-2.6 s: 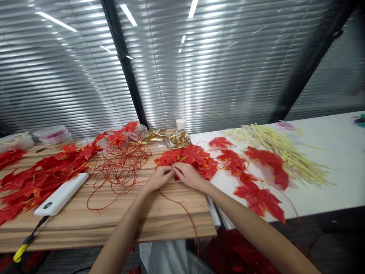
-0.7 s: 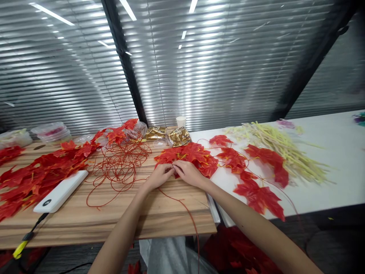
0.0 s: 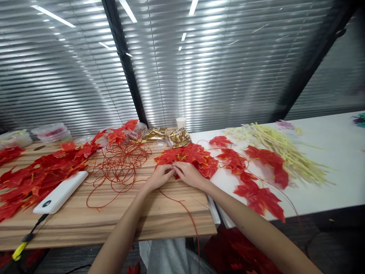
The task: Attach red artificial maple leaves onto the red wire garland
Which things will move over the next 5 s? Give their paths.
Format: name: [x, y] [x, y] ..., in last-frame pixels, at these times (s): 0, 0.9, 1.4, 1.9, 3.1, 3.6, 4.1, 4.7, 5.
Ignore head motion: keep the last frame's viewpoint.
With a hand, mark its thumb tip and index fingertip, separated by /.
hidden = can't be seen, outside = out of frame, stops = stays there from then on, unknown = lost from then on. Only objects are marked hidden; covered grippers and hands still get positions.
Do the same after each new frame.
left hand: [176, 170]/[176, 176] [174, 166]/[175, 171] [173, 164]/[175, 170] [173, 163]/[174, 166] [173, 164]/[175, 166] [173, 168]/[173, 171] stops
right hand: [175, 168]/[172, 171] [175, 167]/[170, 166] [176, 167]/[171, 165] [177, 164]/[174, 163] [176, 165]/[175, 167] [176, 168]/[174, 169] stops

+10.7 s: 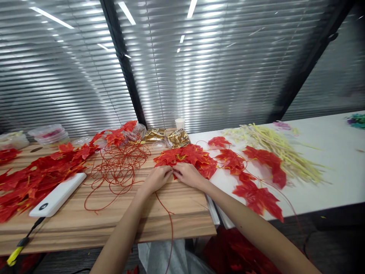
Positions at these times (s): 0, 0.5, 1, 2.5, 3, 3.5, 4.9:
red wire garland: [163, 205] [163, 206] [162, 205] [167, 203] [167, 198] [168, 198] [166, 202]
left hand: [171, 172]/[172, 176] [171, 172]/[172, 176] [172, 172]/[172, 176] [173, 165]/[176, 165] [173, 164]/[174, 167] [173, 163]/[173, 164] [173, 168]/[171, 170]
right hand: [175, 172]/[175, 174] [175, 172]/[175, 174] [175, 172]/[175, 174] [176, 165]/[173, 163] [175, 167]/[171, 165] [176, 166]/[171, 164] [174, 171]/[172, 172]

